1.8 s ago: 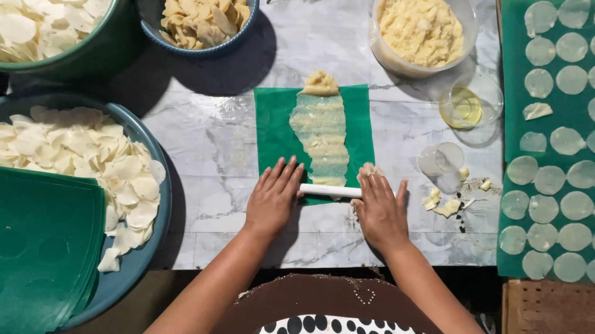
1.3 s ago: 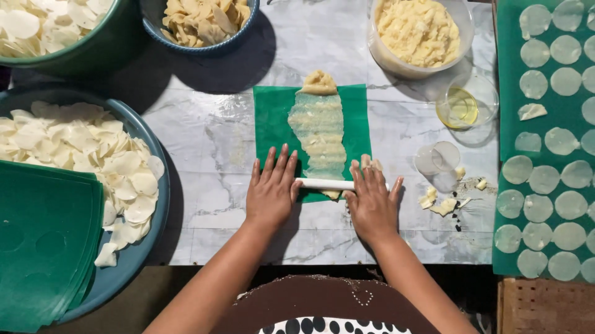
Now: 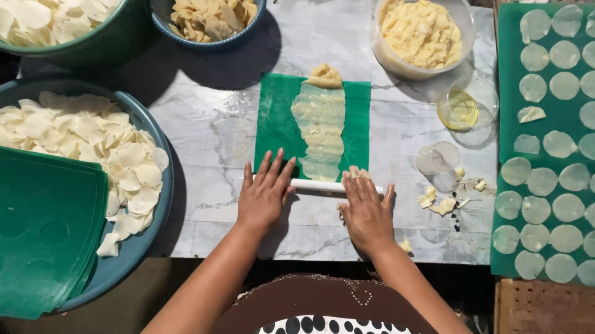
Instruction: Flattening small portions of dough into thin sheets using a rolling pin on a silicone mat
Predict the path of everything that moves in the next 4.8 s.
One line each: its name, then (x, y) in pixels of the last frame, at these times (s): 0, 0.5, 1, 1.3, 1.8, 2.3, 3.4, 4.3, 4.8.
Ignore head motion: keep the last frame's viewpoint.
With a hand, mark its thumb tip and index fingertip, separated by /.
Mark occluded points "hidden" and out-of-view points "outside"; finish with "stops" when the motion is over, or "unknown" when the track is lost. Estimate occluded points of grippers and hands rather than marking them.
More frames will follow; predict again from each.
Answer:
white rolling pin: (318, 185) (318, 169) (317, 140) (320, 170) (327, 137) (324, 145) (323, 136) (329, 109) (326, 111)
pale yellow portion of dough: (321, 125) (320, 128) (322, 129) (327, 132) (332, 130) (329, 130) (328, 140) (325, 153) (323, 152)
left hand: (295, 187)/(294, 160) (297, 180)/(290, 152) (298, 110)/(287, 84) (294, 170)/(291, 140) (311, 115)/(305, 86) (300, 144)/(295, 112) (300, 109)/(286, 79) (297, 97)/(282, 74) (295, 96)/(282, 74)
right hand: (341, 205)/(345, 175) (334, 189)/(340, 163) (331, 122)/(343, 97) (336, 184)/(347, 154) (354, 151)/(349, 137) (343, 154)/(357, 123) (344, 132)/(359, 102) (326, 120)/(348, 86) (326, 126)/(347, 96)

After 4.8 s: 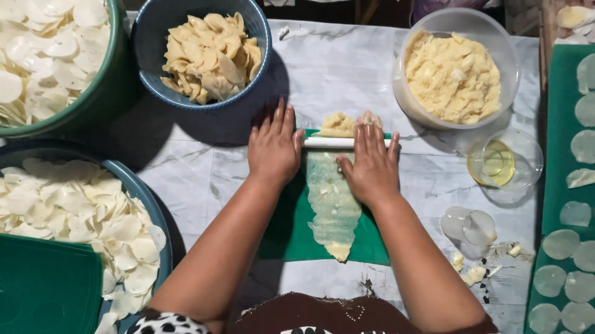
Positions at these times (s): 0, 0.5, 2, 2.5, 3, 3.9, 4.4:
white rolling pin: (337, 143) (336, 132) (351, 140) (337, 130) (357, 184) (366, 180) (365, 168)
pale yellow portion of dough: (333, 186) (334, 179) (345, 186) (346, 186) (344, 172) (347, 175) (349, 176)
left hand: (303, 130)/(290, 105) (303, 115)/(290, 89) (317, 131)/(312, 110) (305, 139)/(309, 126) (336, 186)/(345, 178) (348, 175)/(341, 144) (345, 157)/(338, 128)
right hand: (336, 158)/(358, 125) (331, 146)/(358, 110) (384, 194)/(388, 180) (409, 194)/(430, 174) (390, 178)/(399, 185) (395, 173)/(403, 186) (393, 160)/(403, 171)

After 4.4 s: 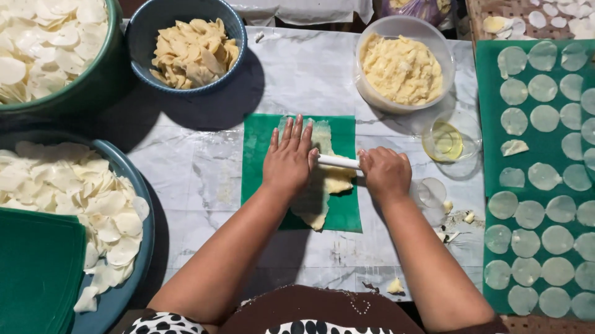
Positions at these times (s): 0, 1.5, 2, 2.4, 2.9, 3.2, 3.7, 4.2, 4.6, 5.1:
white rolling pin: (336, 161) (328, 180) (324, 178) (321, 186) (323, 196) (332, 177) (329, 156) (328, 154) (328, 171) (329, 162)
left hand: (317, 151)/(310, 125) (301, 171)/(293, 145) (296, 151)/(287, 126) (295, 173)/(287, 147) (295, 198)/(287, 167) (307, 172)/(299, 142) (310, 133)/(299, 108) (307, 137)/(300, 111) (300, 175)/(300, 149) (304, 139)/(294, 114)
right hand: (361, 153)/(370, 164) (358, 191)/(354, 180) (344, 166)/(365, 146) (342, 186)/(361, 161) (352, 205)/(359, 178) (372, 190)/(365, 172) (348, 147)/(359, 127) (348, 153)/(364, 130) (363, 185)/(358, 168) (350, 148)/(363, 125)

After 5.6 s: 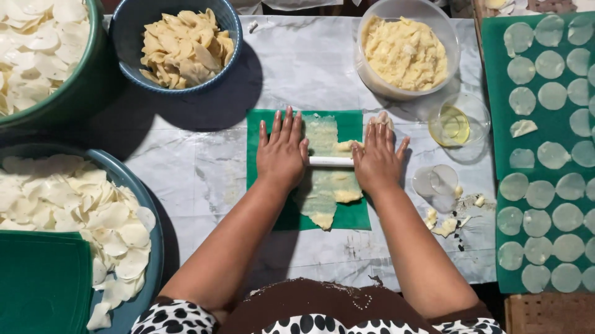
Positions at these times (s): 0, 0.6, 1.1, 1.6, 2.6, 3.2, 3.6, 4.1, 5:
white rolling pin: (331, 161) (330, 179) (325, 173) (317, 178) (326, 198) (330, 207) (331, 191) (334, 200) (332, 190)
pale yellow portion of dough: (324, 173) (321, 169) (315, 166) (315, 167) (309, 165) (308, 164) (313, 160) (316, 168) (315, 174)
left hand: (308, 141)/(299, 116) (309, 161)/(302, 137) (299, 149)/(288, 124) (290, 165)/(280, 137) (298, 189)/(289, 159) (303, 208)/(296, 176) (304, 178)/(299, 151) (307, 192)/(301, 163) (309, 184)/(301, 155)
right hand: (353, 145)/(371, 122) (354, 171)/(368, 181) (353, 148)/(366, 123) (346, 187)/(343, 166) (368, 207)/(355, 189) (354, 220)/(353, 198) (353, 198)/(360, 173) (364, 212)/(364, 195) (364, 199)/(357, 180)

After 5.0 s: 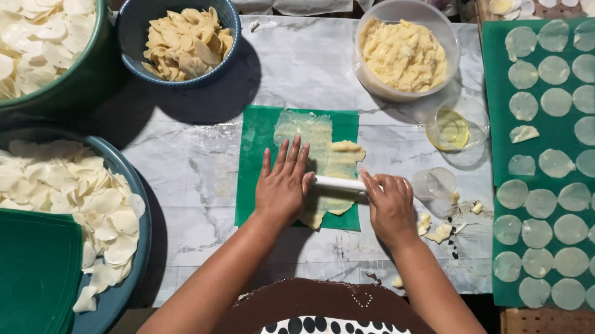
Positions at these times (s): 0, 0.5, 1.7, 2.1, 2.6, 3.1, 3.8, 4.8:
white rolling pin: (337, 183) (336, 186) (332, 187) (332, 189) (327, 198) (327, 200) (320, 209) (328, 142)
pale yellow portion of dough: (320, 166) (319, 165) (321, 159) (321, 153) (317, 156) (316, 160) (314, 169) (321, 167)
left hand: (314, 176)/(307, 147) (311, 185)/(308, 156) (307, 166)/(301, 138) (303, 176)/(296, 143) (303, 176)/(295, 146) (301, 180)/(292, 152) (272, 213)/(283, 194) (307, 118)/(294, 95)
right hand: (368, 194)/(362, 174) (354, 206)/(370, 175) (354, 177)/(370, 154) (361, 187)/(369, 164) (351, 188)/(359, 165) (351, 189)/(364, 164) (368, 217)/(360, 199) (341, 127)/(360, 103)

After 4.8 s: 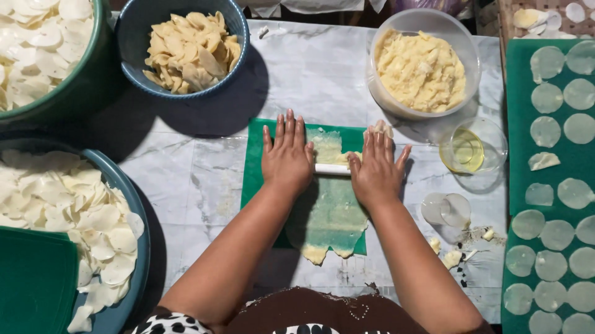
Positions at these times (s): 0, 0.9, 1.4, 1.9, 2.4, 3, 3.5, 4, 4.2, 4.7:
white rolling pin: (333, 169) (347, 171) (342, 158) (336, 157) (333, 149) (327, 160) (332, 153) (331, 148) (339, 153) (331, 160)
pale yellow portion of dough: (325, 195) (332, 194) (325, 199) (323, 198) (322, 199) (325, 202) (324, 203) (322, 201) (324, 199) (321, 208)
left hand: (312, 144)/(300, 119) (320, 178)/(310, 147) (319, 151)/(305, 124) (309, 154)/(296, 123) (314, 134)/(301, 112) (315, 145)/(306, 117) (313, 134)/(302, 103) (308, 122)/(297, 98) (309, 133)/(296, 105) (309, 133)/(295, 106)
right hand: (348, 154)/(368, 129) (350, 188)/(376, 160) (334, 163)/(362, 139) (333, 169)/(362, 139) (329, 157)/(353, 129) (361, 162)/(355, 143) (360, 166)/(356, 149) (361, 159)/(353, 141) (344, 176)/(356, 149) (322, 179)/(343, 147)

